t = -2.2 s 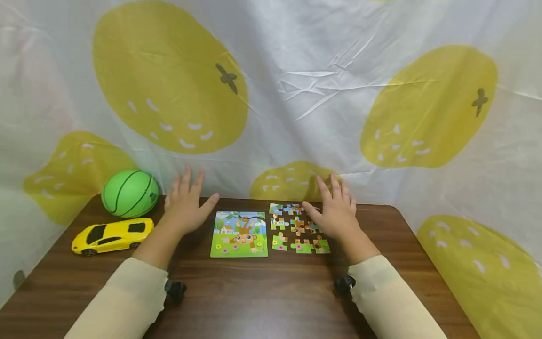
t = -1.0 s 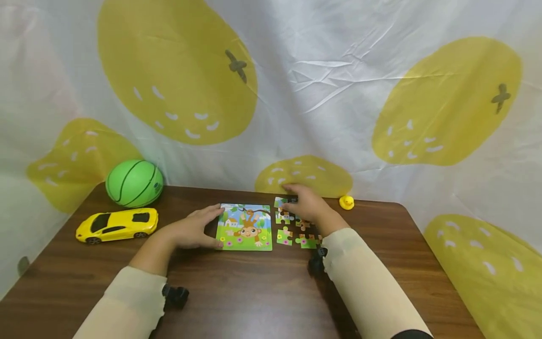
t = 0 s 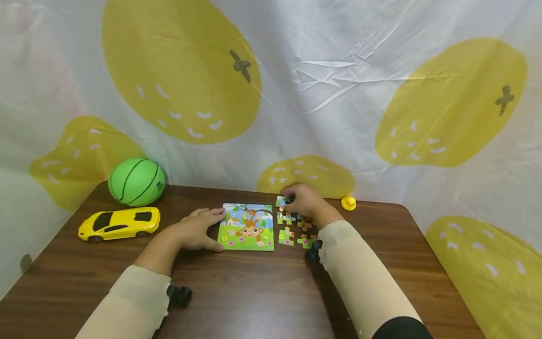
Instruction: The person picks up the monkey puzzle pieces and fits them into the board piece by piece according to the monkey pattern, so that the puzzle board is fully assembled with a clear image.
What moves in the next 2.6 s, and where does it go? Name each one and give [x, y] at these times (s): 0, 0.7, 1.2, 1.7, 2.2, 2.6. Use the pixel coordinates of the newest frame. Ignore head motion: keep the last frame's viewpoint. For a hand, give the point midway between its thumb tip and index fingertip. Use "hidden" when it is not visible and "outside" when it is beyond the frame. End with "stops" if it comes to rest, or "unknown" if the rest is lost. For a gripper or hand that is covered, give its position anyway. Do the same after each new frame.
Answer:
sky and leaves corner puzzle piece: [283, 201] [250, 203] [231, 209] stops
right hand: [284, 198] [254, 202] [240, 208] [237, 209] [249, 200] [282, 193]

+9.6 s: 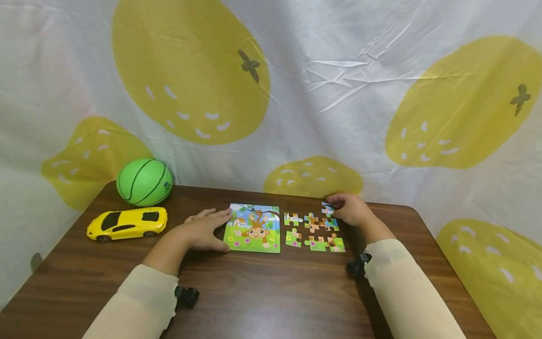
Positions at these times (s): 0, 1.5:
blue branch corner puzzle piece: [329, 208] [304, 202]
right hand: [329, 205] [305, 195]

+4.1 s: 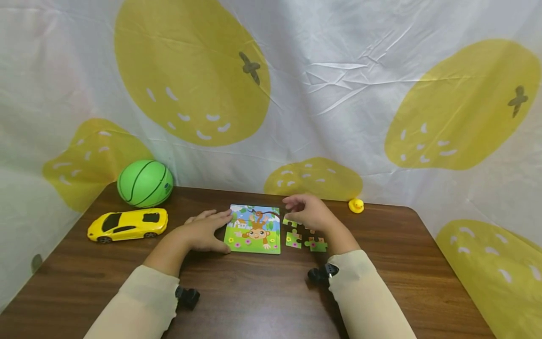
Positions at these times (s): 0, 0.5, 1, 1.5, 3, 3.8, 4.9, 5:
puzzle piece with white house: [290, 221] [291, 220] [291, 219] [292, 218] [243, 220] [240, 222] stops
right hand: [287, 207] [294, 212] [294, 216] [294, 214] [253, 214] [244, 219] stops

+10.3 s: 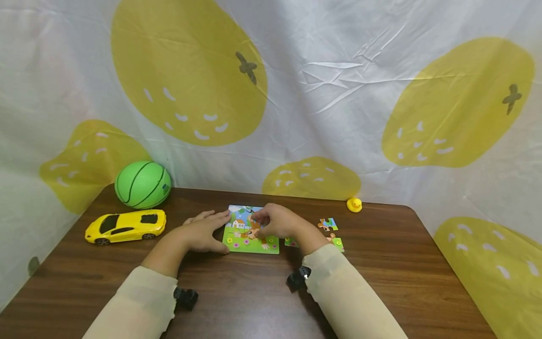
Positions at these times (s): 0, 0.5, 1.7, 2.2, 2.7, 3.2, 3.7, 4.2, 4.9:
blue, green and orange edge puzzle piece: [329, 224] [329, 224] [329, 224] [329, 224] [329, 224] [328, 223] [329, 223] [331, 222] [288, 221]
right hand: [257, 224] [256, 223] [267, 216] [308, 213] [328, 215] [330, 219] [330, 220] [329, 218] [290, 215]

